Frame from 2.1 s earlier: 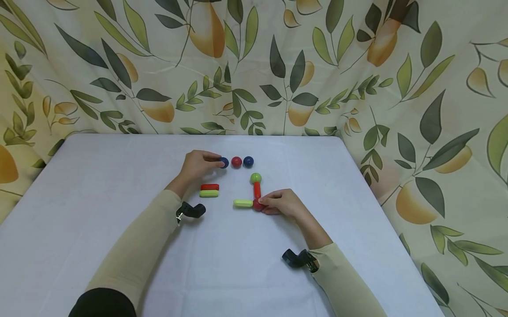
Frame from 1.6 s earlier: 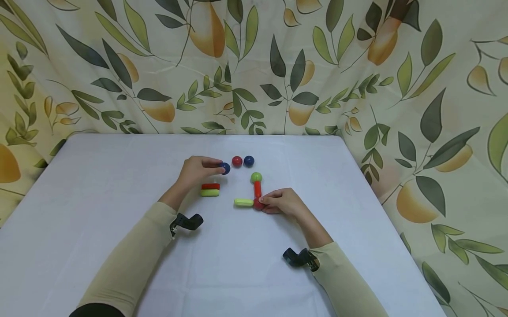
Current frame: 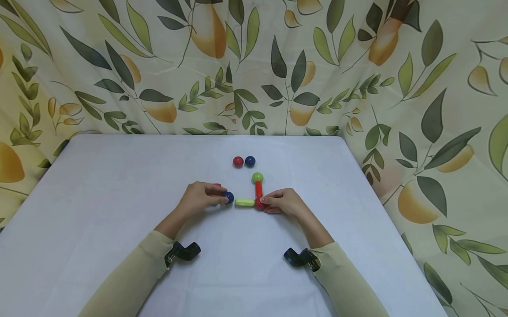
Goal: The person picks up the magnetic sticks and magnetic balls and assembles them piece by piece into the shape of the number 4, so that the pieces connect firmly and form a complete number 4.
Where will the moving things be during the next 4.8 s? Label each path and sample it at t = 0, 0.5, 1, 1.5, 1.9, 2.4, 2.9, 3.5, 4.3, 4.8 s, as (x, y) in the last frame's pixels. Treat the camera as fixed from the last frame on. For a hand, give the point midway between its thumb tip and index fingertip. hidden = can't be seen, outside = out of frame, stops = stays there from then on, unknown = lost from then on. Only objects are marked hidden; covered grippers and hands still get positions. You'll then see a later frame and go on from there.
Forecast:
red magnetic stick: (217, 185) (217, 185) (217, 185) (217, 185) (217, 185) (214, 186) (214, 185) (214, 185) (215, 171) (223, 180)
left hand: (237, 195) (238, 200) (238, 201) (230, 191) (218, 176) (222, 183) (222, 185) (223, 185) (223, 173) (230, 178)

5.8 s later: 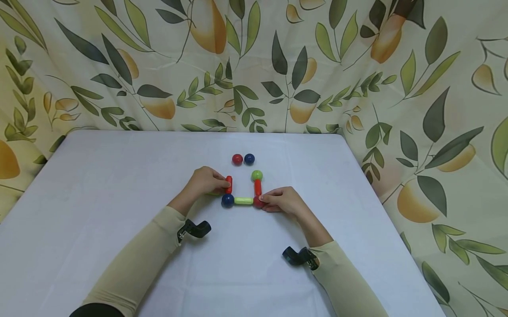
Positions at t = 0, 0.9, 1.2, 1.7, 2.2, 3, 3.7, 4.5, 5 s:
red magnetic ball: (237, 159) (237, 159) (237, 159) (237, 159) (237, 160) (234, 163) (228, 169) stops
left hand: (237, 184) (236, 186) (236, 184) (236, 162) (245, 157) (242, 162) (236, 168) stops

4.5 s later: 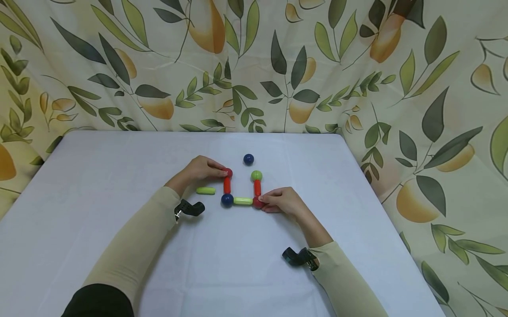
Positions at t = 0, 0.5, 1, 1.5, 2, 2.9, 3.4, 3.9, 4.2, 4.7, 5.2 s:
blue magnetic ball: (227, 200) (227, 199) (225, 197) (226, 197) (226, 198) (225, 198) (223, 197) (220, 195) (218, 194) stops
red magnetic stick: (227, 186) (227, 185) (226, 183) (226, 183) (226, 184) (226, 185) (223, 183) (220, 181) (218, 180) stops
red magnetic ball: (228, 173) (228, 173) (228, 171) (228, 172) (228, 172) (227, 172) (225, 171) (222, 170) (220, 169) (217, 168) (215, 168)
magnetic stick and ball assembly: (257, 195) (258, 195) (256, 193) (256, 193) (256, 194) (255, 194) (253, 192) (250, 191) (248, 189) stops
left hand: (235, 172) (235, 171) (236, 170) (234, 170) (236, 170) (235, 170) (233, 169) (230, 168) (228, 167) (225, 166) (218, 168)
right hand: (269, 199) (268, 198) (267, 196) (267, 196) (267, 196) (270, 192) (265, 195) (260, 195) (258, 194) stops

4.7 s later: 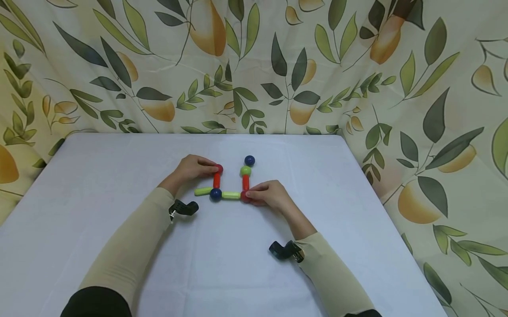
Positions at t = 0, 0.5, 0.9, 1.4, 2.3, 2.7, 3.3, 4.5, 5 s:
lime green magnetic stick: (203, 191) (203, 191) (203, 191) (204, 191) (200, 201) (199, 210) (217, 214) (242, 209) (245, 209)
left hand: (226, 167) (219, 169) (213, 181) (212, 190) (207, 201) (208, 209) (225, 213) (252, 210) (254, 210)

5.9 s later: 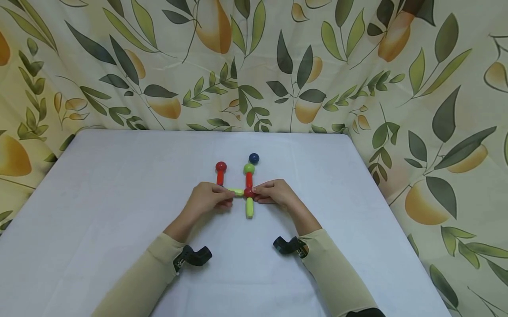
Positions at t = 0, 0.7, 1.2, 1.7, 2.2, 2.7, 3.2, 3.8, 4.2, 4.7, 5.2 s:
lime green magnetic stick: (249, 208) (250, 207) (250, 207) (250, 207) (250, 208) (250, 208) (250, 207) (249, 205) (249, 202) (249, 200) (249, 197)
blue magnetic ball: (254, 158) (254, 158) (254, 158) (254, 158) (253, 159) (254, 160) (255, 160) (262, 167) (265, 171) (265, 178) (266, 184)
left hand: (242, 196) (227, 190) (228, 190) (227, 190) (227, 190) (227, 189) (226, 190) (227, 188) (227, 185) (228, 182) (229, 180)
right hand: (261, 191) (262, 191) (265, 188) (273, 155) (264, 153) (264, 156) (265, 158) (273, 165) (275, 169) (276, 175) (276, 180)

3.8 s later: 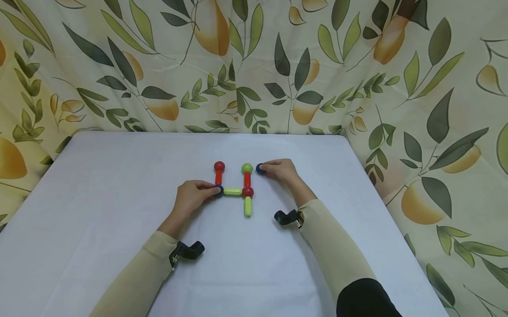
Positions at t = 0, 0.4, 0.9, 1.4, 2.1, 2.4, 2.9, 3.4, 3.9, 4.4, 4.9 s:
blue magnetic ball: (219, 190) (219, 188) (219, 186) (219, 183) (220, 181) stops
lime green magnetic stick: (248, 206) (247, 203) (248, 201) (248, 198) (248, 196) stops
blue magnetic ball: (260, 168) (263, 172) (264, 179) (264, 185) (263, 193) (263, 196) (261, 201) (256, 206) (252, 208) stops
magnetic stick and ball assembly: (248, 186) (247, 183) (247, 181) (247, 179) stops
left hand: (226, 189) (226, 186) (226, 184) (227, 181) stops
right hand: (271, 166) (273, 170) (274, 176) (275, 181) (274, 190) (273, 193) (272, 198) (267, 203) (263, 205) stops

